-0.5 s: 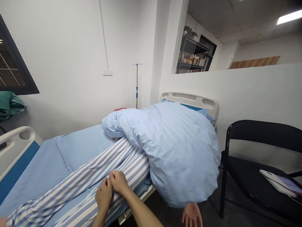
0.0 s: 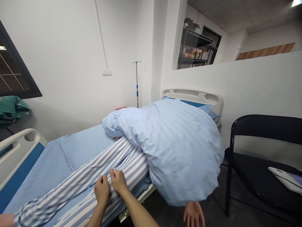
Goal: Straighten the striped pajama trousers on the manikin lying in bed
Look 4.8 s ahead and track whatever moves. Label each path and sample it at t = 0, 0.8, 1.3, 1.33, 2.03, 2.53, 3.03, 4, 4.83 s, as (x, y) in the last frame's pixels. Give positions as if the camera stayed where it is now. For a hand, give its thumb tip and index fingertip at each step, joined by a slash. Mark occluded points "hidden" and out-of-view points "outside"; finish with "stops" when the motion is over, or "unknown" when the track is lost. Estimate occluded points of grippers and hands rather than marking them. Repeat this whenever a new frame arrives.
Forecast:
blue and white striped pajama trousers: (100, 177) (102, 177) (104, 175) (104, 175) (104, 174) (103, 174) (104, 174) (105, 173) (108, 173)
left hand: (105, 174)/(107, 181) (112, 174)/(114, 176) (115, 173)/(117, 178) (115, 173)/(117, 178) (121, 168)/(123, 170) (121, 169)/(122, 168) (125, 169)/(126, 171) (127, 161)/(129, 163) (128, 157)/(131, 160)
right hand: (111, 170)/(110, 179) (113, 166)/(111, 175) (119, 166)/(118, 172) (119, 165)/(118, 172) (124, 160)/(123, 169) (120, 158)/(122, 166) (124, 156)/(125, 165) (127, 151)/(130, 158) (132, 149)/(134, 156)

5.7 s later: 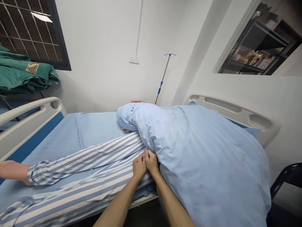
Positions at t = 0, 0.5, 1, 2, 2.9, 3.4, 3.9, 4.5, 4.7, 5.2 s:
blue and white striped pajama trousers: (109, 167) (105, 171) (99, 176) (97, 179) (97, 178) (99, 177) (100, 177) (95, 180) stops
left hand: (143, 156)/(145, 160) (136, 159)/(138, 163) (115, 169)/(117, 174) (92, 178)/(94, 183) (95, 176)/(95, 177) (89, 179)/(90, 178) (102, 177)/(103, 183) (63, 189)/(63, 196) (55, 193)/(56, 198) (38, 200)/(39, 205)
right hand: (146, 151)/(147, 158) (139, 155)/(139, 162) (117, 166)/(119, 161) (115, 166)/(115, 176) (115, 167)/(115, 176) (114, 167)/(115, 176) (114, 168)/(115, 176) stops

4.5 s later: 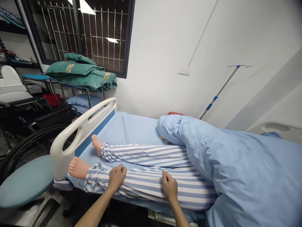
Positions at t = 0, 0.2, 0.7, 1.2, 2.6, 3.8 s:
blue and white striped pajama trousers: (146, 173) (146, 173) (145, 175) (145, 174) (143, 174) (139, 173)
left hand: (123, 168)/(122, 173) (118, 168)/(117, 172) (109, 167)/(108, 171) (122, 166)/(121, 171) (107, 168)/(107, 169) (108, 161)/(109, 164)
right hand: (163, 172)/(163, 180) (163, 172)/(163, 180) (162, 172)/(163, 180) (162, 172)/(163, 181) (159, 172)/(161, 180) (111, 160)/(109, 167)

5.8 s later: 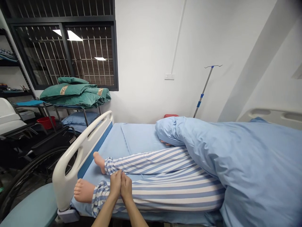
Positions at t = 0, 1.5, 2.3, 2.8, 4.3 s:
left hand: (120, 170)/(122, 177) (130, 171)/(131, 179) (126, 177)/(129, 180) (128, 180)/(129, 177) (136, 180)/(137, 182)
right hand: (123, 173)/(118, 181) (132, 172)/(125, 179) (128, 172)/(126, 181) (131, 175)/(129, 183) (141, 174)/(140, 183)

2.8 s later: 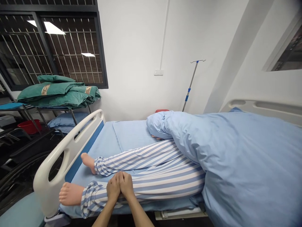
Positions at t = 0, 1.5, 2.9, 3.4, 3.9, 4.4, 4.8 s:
left hand: (118, 177)/(120, 174) (126, 176)/(127, 178) (133, 173)/(134, 178) (137, 170)/(138, 176) (143, 168)/(144, 174) (142, 169)/(143, 176) (143, 171)/(145, 176)
right hand: (121, 172)/(119, 180) (130, 169)/(129, 178) (141, 168)/(142, 176) (141, 167)/(142, 175) (144, 166)/(144, 173) (145, 165)/(144, 173) (149, 167)/(149, 176)

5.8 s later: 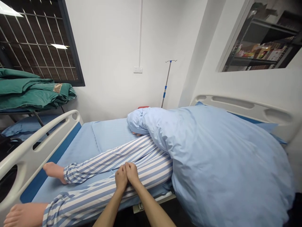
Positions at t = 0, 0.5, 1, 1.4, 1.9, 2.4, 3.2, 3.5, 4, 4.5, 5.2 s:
blue and white striped pajama trousers: (118, 172) (120, 170) (123, 168) (121, 169) (121, 169) (123, 168) (125, 163) (126, 163) (128, 163) stops
left hand: (125, 167)/(127, 170) (128, 167)/(129, 172) (133, 158)/(135, 166) (133, 163)/(136, 168) (136, 165)/(137, 169) (139, 159)/(141, 164) (142, 160)/(145, 165) (142, 160)/(144, 162) (145, 153)/(148, 159) (148, 158)/(151, 160) (149, 152)/(152, 157)
right hand: (126, 161)/(127, 170) (131, 162)/(132, 170) (137, 157)/(137, 165) (137, 158)/(138, 165) (139, 159)/(140, 167) (142, 158)/(142, 165) (144, 152)/(145, 160) (144, 157)/(145, 164) (149, 152)/(150, 159) (149, 151)/(151, 159) (154, 152)/(155, 159)

